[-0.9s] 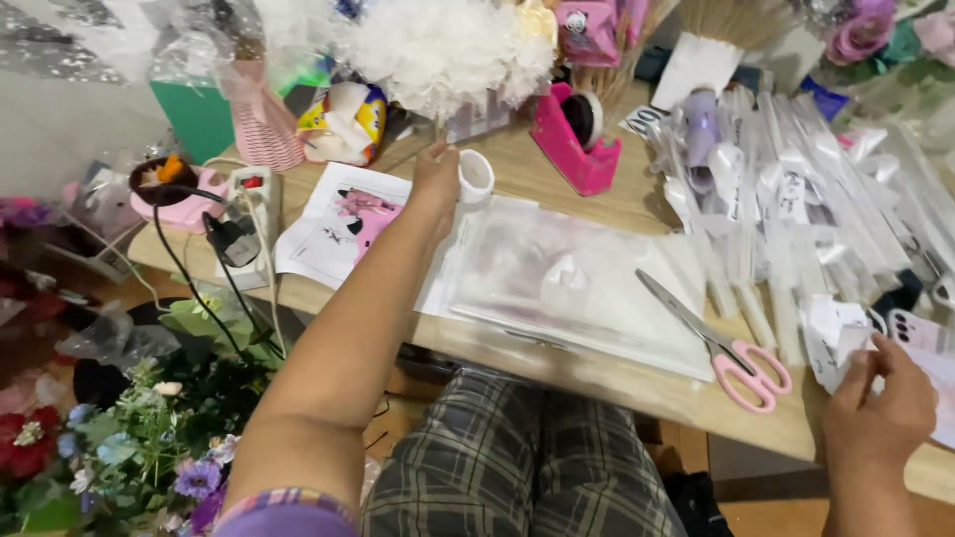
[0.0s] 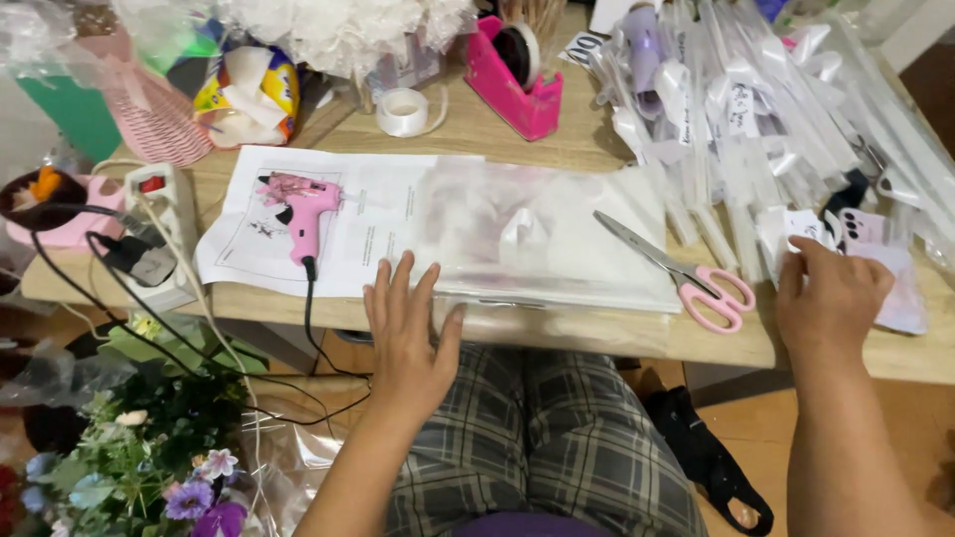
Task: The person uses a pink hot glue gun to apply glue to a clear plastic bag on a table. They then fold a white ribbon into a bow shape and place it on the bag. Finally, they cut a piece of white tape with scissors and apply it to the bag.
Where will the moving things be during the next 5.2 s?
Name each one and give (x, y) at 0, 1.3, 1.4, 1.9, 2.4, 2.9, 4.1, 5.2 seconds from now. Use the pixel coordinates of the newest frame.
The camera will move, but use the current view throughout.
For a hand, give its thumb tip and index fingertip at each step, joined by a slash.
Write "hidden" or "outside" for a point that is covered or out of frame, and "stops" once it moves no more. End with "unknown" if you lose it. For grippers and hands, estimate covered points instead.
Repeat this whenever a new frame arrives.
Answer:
clear plastic sheet: (540, 254) (538, 281) (536, 284) (517, 288) (476, 334) (547, 436) (628, 418) (595, 429)
left hand: (458, 314)/(437, 267) (398, 324)/(380, 284) (395, 327)/(387, 292) (392, 314)/(404, 302) (283, 355)/(277, 339) (382, 395)/(387, 379) outside (417, 408)/(410, 397)
right hand: (800, 255)/(794, 244) (685, 286)/(708, 278) (681, 287)/(704, 258) (581, 268)/(584, 248) (605, 261)/(595, 241) (607, 369)/(665, 284) (664, 509)/(653, 463) (812, 419)/(915, 351)

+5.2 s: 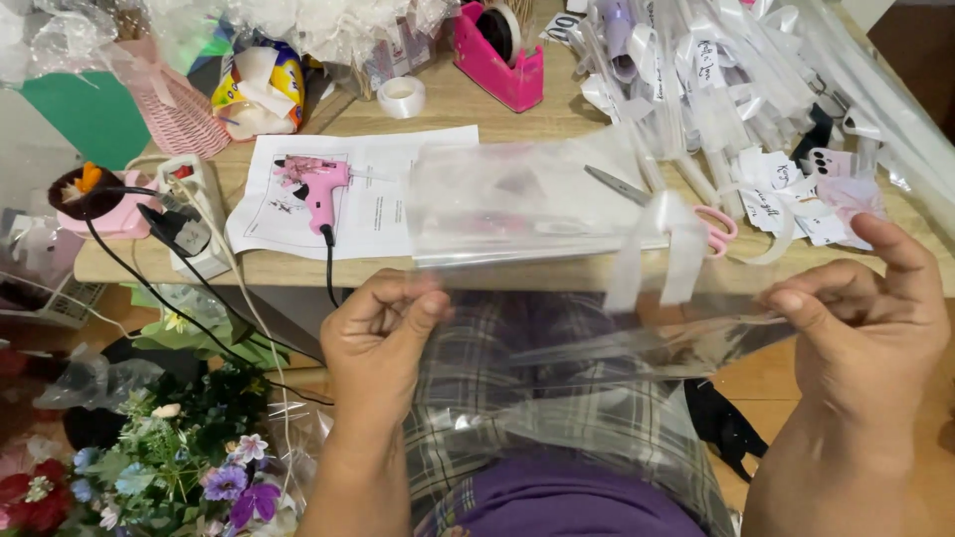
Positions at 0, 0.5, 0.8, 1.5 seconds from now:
clear plastic sheet: (597, 336) (579, 309) (542, 284) (532, 251)
left hand: (442, 298)/(435, 292) (423, 285)/(426, 280) (423, 211)/(427, 214) (470, 205)/(463, 184)
right hand: (779, 294)/(860, 223) (760, 269)/(787, 274) (644, 192)/(668, 188) (570, 225)/(573, 216)

